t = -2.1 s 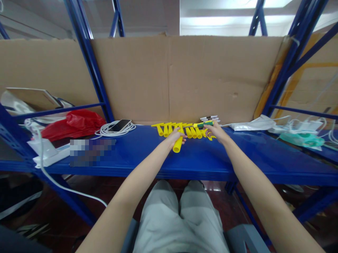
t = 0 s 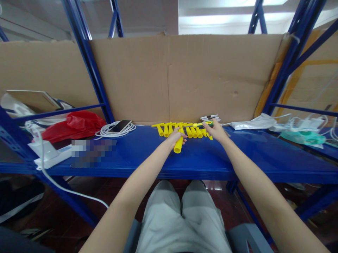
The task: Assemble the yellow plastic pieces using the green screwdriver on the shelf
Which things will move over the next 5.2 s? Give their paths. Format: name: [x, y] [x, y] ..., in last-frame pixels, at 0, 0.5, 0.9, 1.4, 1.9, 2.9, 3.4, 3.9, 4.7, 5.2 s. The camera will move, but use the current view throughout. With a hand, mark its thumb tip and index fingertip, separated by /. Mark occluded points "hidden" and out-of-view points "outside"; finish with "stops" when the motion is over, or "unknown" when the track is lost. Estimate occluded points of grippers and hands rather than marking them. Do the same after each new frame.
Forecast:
right hand: [201, 123]/[206, 122] [201, 123]/[207, 122] [199, 125]/[206, 124] [200, 126]/[205, 124] [200, 123]/[205, 125] [202, 121]/[207, 125] [209, 114]/[206, 121] stops

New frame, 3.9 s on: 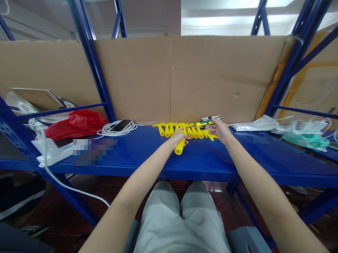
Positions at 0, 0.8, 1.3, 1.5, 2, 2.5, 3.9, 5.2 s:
green and yellow screwdriver: [203, 124] [203, 123] [204, 124] [204, 125] [204, 125] [203, 123] [202, 129] [195, 140]
left hand: [187, 137]/[183, 127] [187, 137]/[183, 128] [188, 137]/[183, 127] [188, 137]/[183, 128] [188, 136]/[183, 127] [187, 136]/[182, 126] [181, 130]/[174, 121] [185, 135]/[176, 125]
right hand: [210, 116]/[209, 121] [211, 115]/[210, 119] [211, 116]/[213, 122] [211, 117]/[213, 123] [212, 116]/[213, 122] [211, 116]/[211, 122] [207, 122]/[207, 125] [201, 139]/[200, 139]

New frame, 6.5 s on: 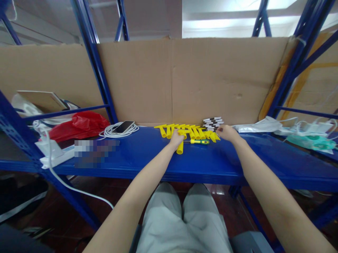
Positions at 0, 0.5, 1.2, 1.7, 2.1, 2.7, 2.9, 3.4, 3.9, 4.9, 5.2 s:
yellow T-shaped plastic scraper: [181, 142] [181, 141] [181, 142] [181, 141] [181, 141] [178, 134] [178, 132] [171, 130] [174, 127] [181, 127] [186, 128]
black and white card sleeve: [216, 119] [216, 119] [213, 119] [220, 108] [214, 117] [200, 118] [201, 118] [200, 118] [196, 120] [187, 124] [185, 125]
left hand: [184, 137]/[180, 128] [178, 135]/[176, 129] [174, 131]/[173, 125] [173, 130]/[171, 125] [181, 134]/[177, 128] [181, 128]/[180, 128] [176, 123]/[178, 123] [169, 123]/[170, 120] [174, 124]/[175, 122] [176, 126]/[177, 123] unknown
right hand: [217, 131]/[216, 133] [219, 126]/[221, 119] [211, 119]/[214, 117] [225, 109]/[230, 105] [216, 116]/[222, 111] [204, 119]/[209, 108] [204, 119]/[209, 108] [204, 119]/[207, 111] [198, 122]/[201, 114] [195, 123]/[192, 121] [193, 126]/[192, 122]

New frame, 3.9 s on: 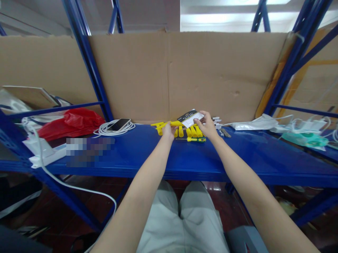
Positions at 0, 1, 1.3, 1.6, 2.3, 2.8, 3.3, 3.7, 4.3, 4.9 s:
yellow T-shaped plastic scraper: [170, 125] [177, 125] [182, 126] [187, 128] [190, 134] [192, 133] [193, 134] stops
black and white card sleeve: [191, 118] [182, 122] [180, 122] [180, 123] [183, 120] [186, 117] [185, 121] [184, 122] stops
right hand: [194, 120]/[197, 112] [191, 121]/[188, 119] [189, 124]/[188, 119] [189, 124]/[188, 120] [191, 122]/[190, 118] [193, 119]/[194, 113] [194, 123]/[197, 114] [187, 128]/[187, 117] [186, 132]/[182, 127] [186, 134]/[179, 130]

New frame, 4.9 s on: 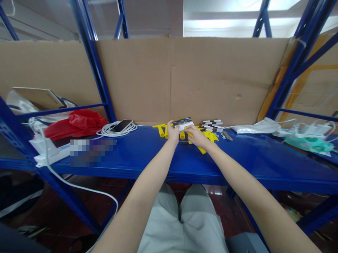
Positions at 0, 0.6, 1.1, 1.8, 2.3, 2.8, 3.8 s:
yellow T-shaped plastic scraper: [194, 138] [195, 139] [197, 138] [274, 145] [291, 150] [287, 149] [280, 146]
black and white card sleeve: [183, 124] [185, 125] [188, 123] [248, 129] [260, 136] hidden hidden
left hand: [178, 126]/[173, 119] [181, 126]/[175, 119] [180, 123]/[176, 120] [183, 126]/[179, 122] [186, 128]/[182, 123] [187, 130]/[185, 125] [169, 130]/[169, 126]
right hand: [188, 136]/[181, 132] [190, 135]/[181, 133] [192, 134]/[184, 130] [261, 135]/[254, 132] [267, 142]/[262, 141] unknown

